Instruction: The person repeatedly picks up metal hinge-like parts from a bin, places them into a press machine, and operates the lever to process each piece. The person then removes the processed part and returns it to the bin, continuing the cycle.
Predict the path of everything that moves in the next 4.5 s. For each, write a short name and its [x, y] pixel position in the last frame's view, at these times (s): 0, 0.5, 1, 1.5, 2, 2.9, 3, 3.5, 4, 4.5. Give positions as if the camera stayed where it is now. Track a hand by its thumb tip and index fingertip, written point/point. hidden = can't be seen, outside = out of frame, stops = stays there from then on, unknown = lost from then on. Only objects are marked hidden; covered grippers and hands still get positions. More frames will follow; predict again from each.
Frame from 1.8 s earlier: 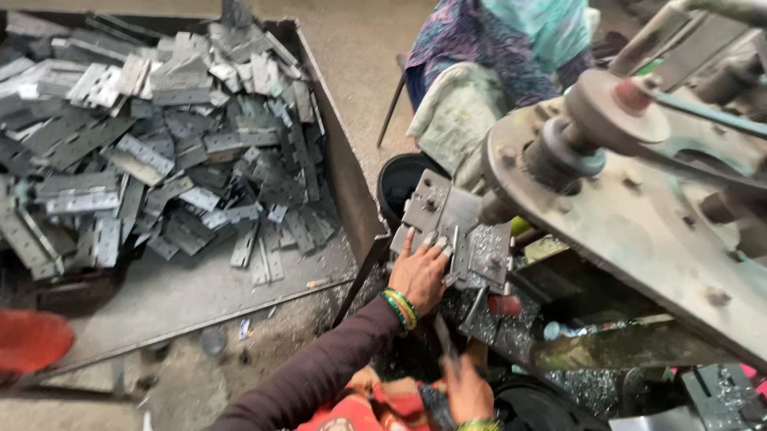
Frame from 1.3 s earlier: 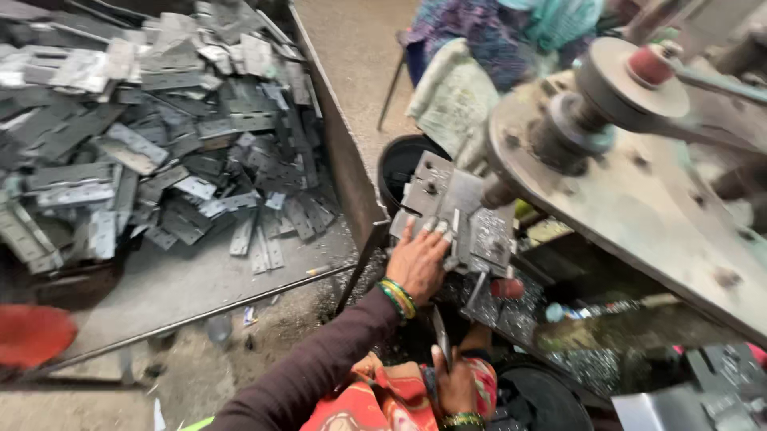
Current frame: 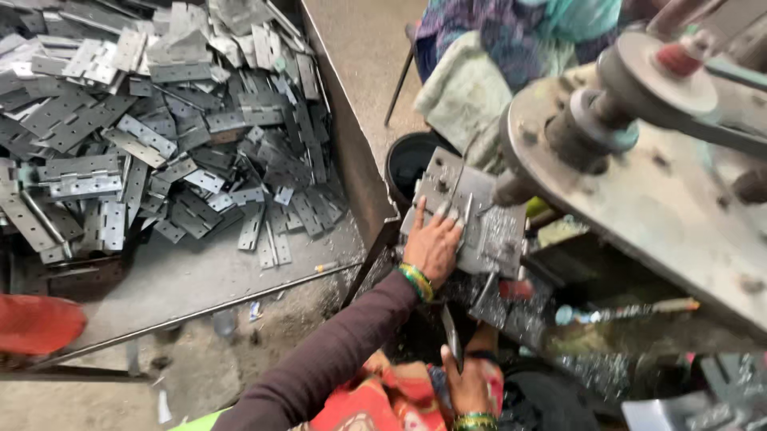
perforated steel hinge: [463, 215] [463, 215] [469, 206] [467, 207] [467, 201] [460, 238] [456, 253] [466, 227] [456, 244] [461, 232]
left hand: [450, 244]/[458, 224] [450, 240]/[458, 221] [455, 226]/[460, 213] [456, 225]/[456, 215] [453, 221]/[456, 215] [453, 268]/[456, 232] [443, 273]/[453, 250] [468, 249]/[469, 233] [450, 268]/[452, 234] [458, 263]/[457, 229]
right hand: [446, 348]/[455, 363] [428, 357]/[448, 340] [445, 351]/[455, 359] [457, 346]/[467, 357] [450, 348]/[462, 360] [450, 352]/[460, 358] [448, 352]/[457, 358] [448, 353]/[456, 358] [454, 344]/[468, 350] [440, 344]/[454, 349]

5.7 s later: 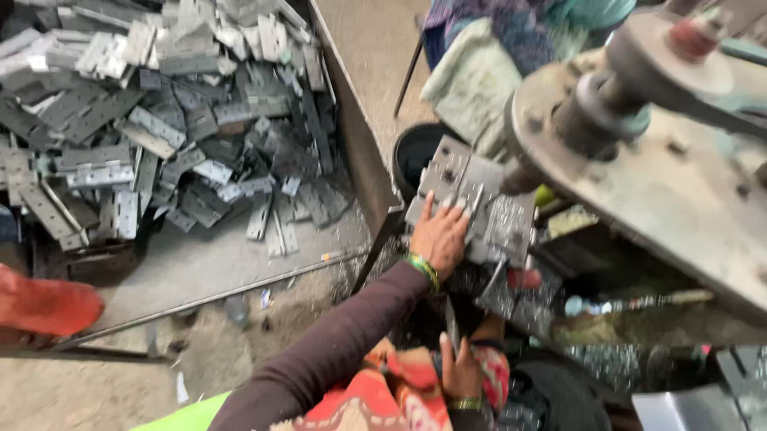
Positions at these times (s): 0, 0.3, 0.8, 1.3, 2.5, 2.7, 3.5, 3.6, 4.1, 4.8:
metal machine lever: [452, 321] [466, 314] [462, 317] [460, 317] [464, 317] [452, 324] [464, 311] [464, 311] [469, 322] [463, 317]
perforated steel hinge: [471, 211] [472, 197] [471, 195] [471, 192] [472, 184] [470, 184] [365, 252] [341, 241] [259, 124] [259, 124]
perforated steel hinge: [315, 205] [315, 205] [315, 205] [315, 205] [315, 205] [315, 205] [315, 205] [315, 205] [315, 205] [302, 224]
left hand: [459, 237]/[464, 217] [459, 223]/[464, 206] [466, 211]/[467, 203] [465, 212]/[467, 205] [469, 214]/[468, 208] [468, 216]/[470, 205] [401, 264]/[409, 245] [363, 256]/[375, 236] [337, 215]/[299, 199] [300, 231]/[287, 225]
right hand: [442, 343]/[458, 336] [461, 336]/[473, 345] [457, 339]/[473, 345] [458, 334]/[468, 342] [460, 335]/[468, 343] [444, 346]/[452, 341] [462, 338]/[470, 343] [462, 339]/[469, 344] [465, 350]/[472, 354] [455, 337]/[460, 345]

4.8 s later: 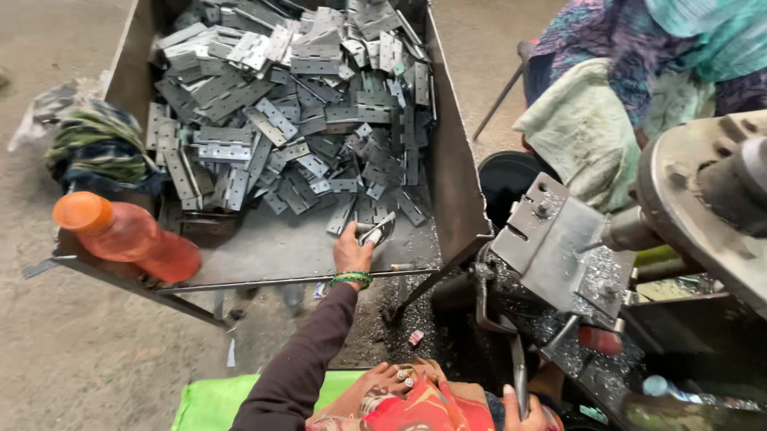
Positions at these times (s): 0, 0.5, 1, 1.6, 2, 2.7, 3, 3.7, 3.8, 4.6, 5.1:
metal machine lever: [518, 362] [513, 367] [512, 367] [525, 365] [514, 365] [502, 368] [525, 362] [525, 360] [513, 364] [506, 368] [507, 371]
perforated steel hinge: [378, 230] [383, 239] [480, 249] [551, 275] [556, 271] [556, 261] [558, 261] [564, 240] [567, 242] [571, 227] [571, 231]
left hand: [373, 236]/[362, 228] [385, 241]/[388, 238] [443, 264]/[482, 240] [533, 301]/[537, 279] [541, 297]/[550, 265] [544, 293]/[550, 260] [544, 282]/[550, 256] [550, 256]/[555, 244] [554, 255]/[560, 239] stops
right hand: [505, 380]/[508, 390] [503, 393]/[510, 403] [500, 391]/[508, 397] [509, 394]/[532, 394] [510, 381]/[527, 391] [494, 381]/[507, 387] [521, 382]/[528, 397] [519, 382]/[528, 394] [506, 382]/[517, 393] [497, 382]/[505, 393] [500, 386]/[512, 401]

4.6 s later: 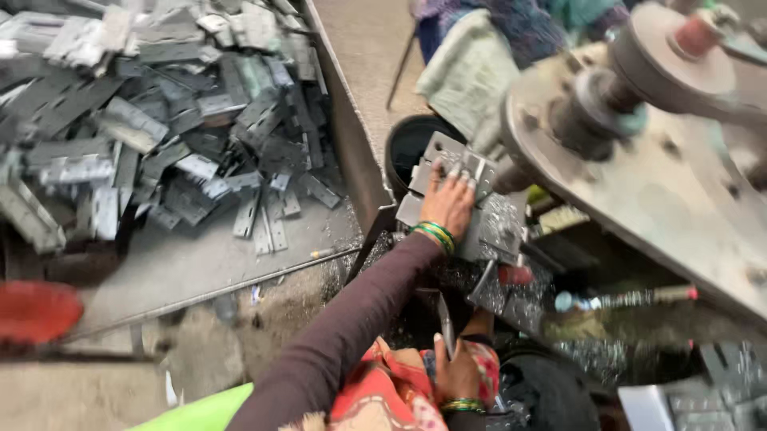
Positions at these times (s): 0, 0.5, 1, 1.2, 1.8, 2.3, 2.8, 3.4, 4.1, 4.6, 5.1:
metal machine lever: [445, 320] [446, 322] [455, 314] [443, 320] [454, 312] [454, 312] [460, 307] [466, 307] [464, 306] [460, 307] [448, 315]
perforated steel hinge: [472, 177] [473, 182] [472, 179] [470, 176] [461, 234] [472, 222] [464, 234] [463, 222] [462, 214] [459, 213] [459, 207]
left hand: [464, 200]/[470, 182] [462, 202]/[468, 187] [464, 198]/[466, 186] [465, 194]/[471, 182] [450, 261]/[455, 227] [459, 239]/[461, 219] [460, 261]/[461, 225] [453, 250]/[453, 220] [451, 237]/[456, 217] [449, 242]/[451, 222] [446, 231]/[452, 209]
right hand: [438, 335]/[448, 342] [441, 338]/[455, 348] [448, 333]/[461, 345] [434, 339]/[446, 344] [451, 333]/[461, 338] [448, 331]/[456, 339] [452, 323]/[465, 329] [469, 319]/[477, 324] [466, 325]/[469, 333] [459, 325]/[462, 337] [446, 326]/[449, 334]

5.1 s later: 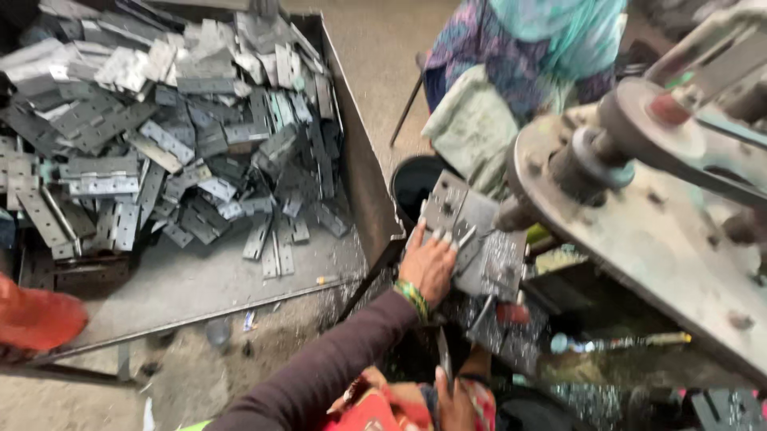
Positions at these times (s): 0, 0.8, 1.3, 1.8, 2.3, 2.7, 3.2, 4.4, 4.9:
metal machine lever: [443, 352] [462, 349] [442, 359] [444, 359] [455, 352] [442, 357] [453, 356] [451, 344] [450, 347]
perforated steel hinge: [459, 244] [466, 238] [470, 228] [471, 217] [470, 221] [473, 219] [431, 255] hidden hidden
perforated steel hinge: [256, 237] [256, 237] [256, 237] [256, 237] [256, 237] [256, 237] [256, 237] [255, 256] [259, 254]
perforated steel hinge: [277, 250] [277, 250] [277, 250] [277, 250] [277, 250] [277, 250] [277, 250] [262, 264] [262, 270]
left hand: [446, 266]/[453, 246] [456, 258]/[455, 251] [458, 247]/[458, 240] [464, 238]/[464, 234] [458, 249]/[459, 240] [455, 256]/[457, 248] [432, 290]/[448, 266] [259, 268]/[250, 255] [272, 273]/[267, 259]
right hand: [441, 364]/[444, 372] [457, 363]/[463, 376] [437, 381]/[440, 376] [443, 375]/[451, 381] [450, 376]/[455, 392] [435, 381]/[449, 388] [447, 375]/[454, 387] [443, 370]/[448, 374] [446, 373]/[452, 379]

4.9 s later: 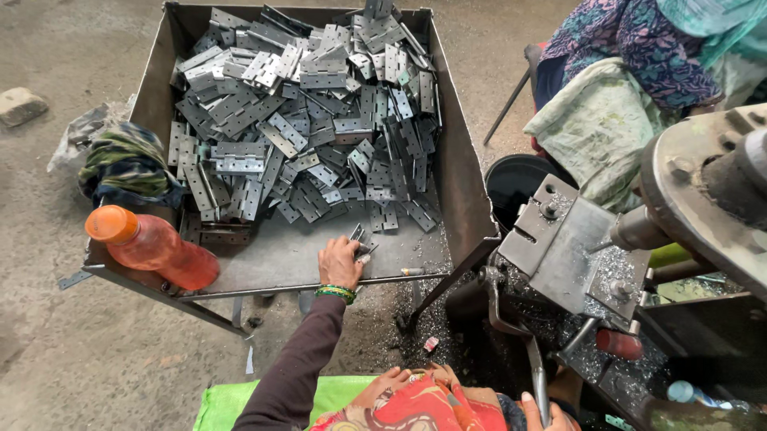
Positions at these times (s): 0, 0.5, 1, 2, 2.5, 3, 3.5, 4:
perforated steel hinge: [356, 239] [345, 240] [367, 244] [457, 238] [557, 279] [567, 269] [569, 271] [574, 257]
left hand: [363, 259]/[360, 246] [345, 260]/[339, 234] [364, 250]/[348, 225] [452, 251]/[452, 234] [544, 314]/[558, 276] [549, 285]/[561, 261] [541, 287]/[556, 265] [551, 277]/[563, 255]
right hand: [528, 395]/[534, 402] [528, 395]/[534, 406] [521, 402]/[527, 398] [516, 396]/[526, 398] [515, 383]/[531, 390] [514, 380]/[540, 390] [521, 382]/[529, 398] [529, 382]/[539, 396]

